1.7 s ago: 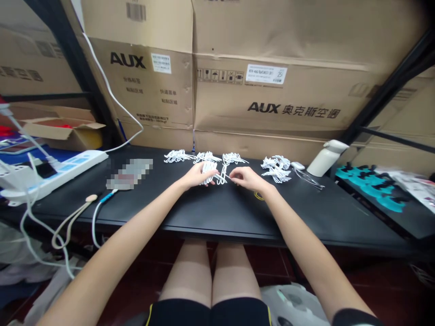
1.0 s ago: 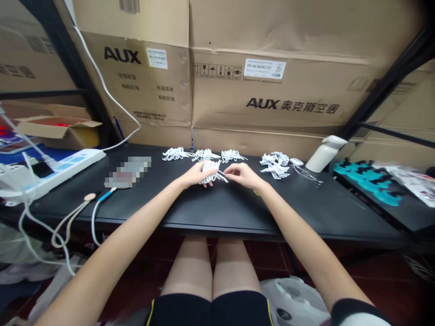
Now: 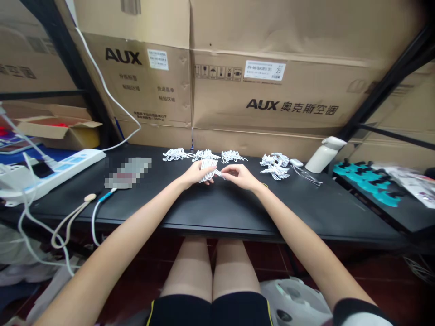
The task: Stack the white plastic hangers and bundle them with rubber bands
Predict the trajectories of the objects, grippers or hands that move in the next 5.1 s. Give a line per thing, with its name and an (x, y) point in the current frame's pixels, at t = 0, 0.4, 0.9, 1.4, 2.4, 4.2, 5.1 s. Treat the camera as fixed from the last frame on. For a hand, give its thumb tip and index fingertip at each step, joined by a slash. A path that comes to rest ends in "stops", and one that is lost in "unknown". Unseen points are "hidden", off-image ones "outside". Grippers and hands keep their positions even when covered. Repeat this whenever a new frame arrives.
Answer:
stack of white plastic hangers: (209, 170) (208, 172) (197, 165) (199, 167) (203, 169) (207, 171) (206, 171)
single white plastic hanger: hidden hidden (207, 172) (212, 173) (220, 172) hidden hidden
left hand: (218, 168)/(216, 170) (219, 170)/(216, 172) (203, 155)/(203, 157) (205, 160)/(204, 162) (215, 166)/(212, 168) unknown
right hand: (221, 176)/(219, 176) (216, 177)/(216, 178) (217, 172)/(215, 165) (220, 179)/(218, 177) (231, 177)/(229, 180) (223, 175)/(222, 179) (223, 174)/(222, 178)

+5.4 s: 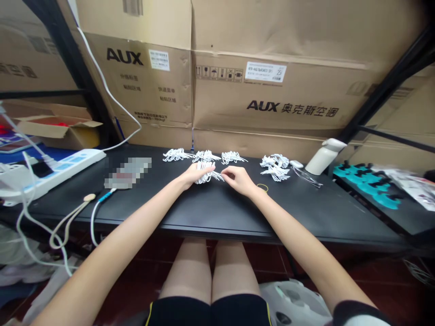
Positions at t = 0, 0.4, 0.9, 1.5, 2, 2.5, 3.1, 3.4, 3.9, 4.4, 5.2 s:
yellow rubber band: (262, 187) (262, 187) (262, 187) (262, 187) (262, 187) (262, 187) (262, 187) (262, 187) (262, 187) (261, 187) (257, 178)
left hand: (216, 168)/(214, 171) (218, 170)/(215, 171) (220, 176)/(216, 178) (220, 174)/(217, 176) (220, 184)/(220, 174) (220, 177)/(220, 176) stops
right hand: (223, 175)/(221, 178) (218, 176)/(217, 178) (218, 181)/(221, 186) (218, 181)/(219, 185) (217, 183)/(220, 187) (217, 181)/(215, 182) (217, 180)/(214, 181) (217, 181)/(215, 179) (241, 171)/(244, 173) (265, 189)/(263, 185) (258, 177)/(259, 178)

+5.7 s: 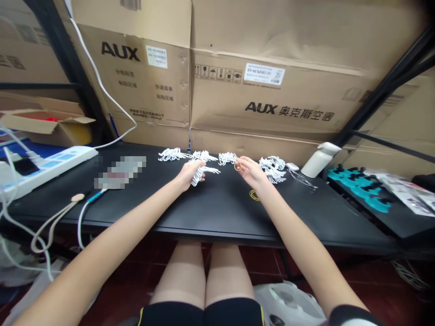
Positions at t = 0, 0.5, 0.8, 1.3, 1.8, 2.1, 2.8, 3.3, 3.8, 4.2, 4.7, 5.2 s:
yellow rubber band: (237, 167) (228, 169) (206, 178) (203, 189) (218, 177) (229, 172) (211, 172) (210, 175) (210, 178) (208, 174) stops
left hand: (207, 164)/(205, 166) (211, 167)/(208, 168) (209, 165)/(207, 167) (201, 160)/(199, 161) (202, 160)/(200, 161) (205, 162)/(203, 162) (212, 166)/(213, 165) (210, 164)/(208, 168) (205, 160)/(204, 160) (205, 160)/(205, 161) (200, 157)/(199, 160) (205, 159)/(202, 162)
right hand: (238, 160)/(242, 159) (237, 165)/(235, 160) (232, 167)/(230, 164) (205, 191)/(203, 191) (215, 176)/(219, 175) (232, 165)/(232, 164) (210, 181)/(211, 169) (205, 176)/(212, 180) (210, 177)/(216, 177) (210, 176)/(209, 175) (208, 181)/(205, 183) (208, 179)/(208, 179)

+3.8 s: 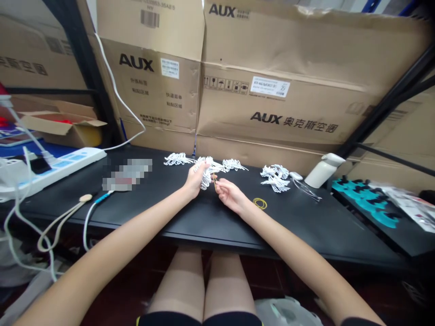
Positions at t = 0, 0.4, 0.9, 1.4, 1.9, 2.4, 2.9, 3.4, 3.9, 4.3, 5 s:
stack of white plastic hangers: (207, 175) (207, 175) (204, 173) (207, 175) (208, 179) (215, 187) (216, 184) (216, 184) (222, 187) stops
yellow rubber band: (215, 184) (213, 180) (211, 178) (213, 179) (224, 181) (225, 177) (229, 179) (226, 177) hidden hidden hidden
left hand: (211, 166)/(209, 165) (210, 166)/(211, 167) (206, 163)/(205, 165) (211, 165)/(208, 168) (214, 169)/(212, 172) (221, 183)/(224, 185) (220, 185)/(226, 181) (224, 189)/(227, 180) (226, 203)/(230, 184) (228, 205)/(222, 184) (227, 195)/(225, 187)
right hand: (215, 183)/(221, 183) (215, 182)/(214, 181) (213, 186)/(210, 188) (214, 185)/(213, 185) (232, 172)/(233, 173) (228, 176)/(229, 176) (237, 169)/(237, 169) (231, 174)/(238, 175) (215, 194)/(216, 182) (216, 192)/(217, 187) (226, 187)/(227, 185)

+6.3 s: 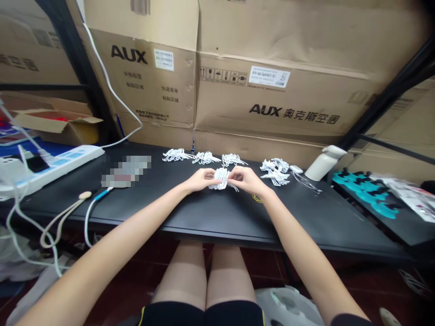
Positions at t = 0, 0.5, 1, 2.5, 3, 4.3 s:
right hand: (228, 181)/(229, 182) (223, 178)/(223, 177) (224, 180)/(225, 181) (227, 173)/(228, 171) (222, 177)/(222, 180) (224, 175)/(223, 171)

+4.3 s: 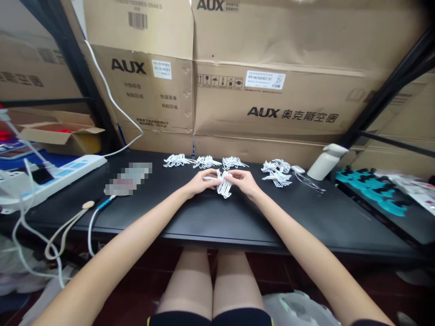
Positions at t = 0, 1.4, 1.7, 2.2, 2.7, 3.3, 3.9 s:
left hand: (223, 182)/(222, 176) (222, 179)/(223, 184) (221, 175)/(222, 179) (218, 172)/(220, 175) (218, 174)/(219, 180) (218, 175)/(220, 179) (218, 172)/(216, 170)

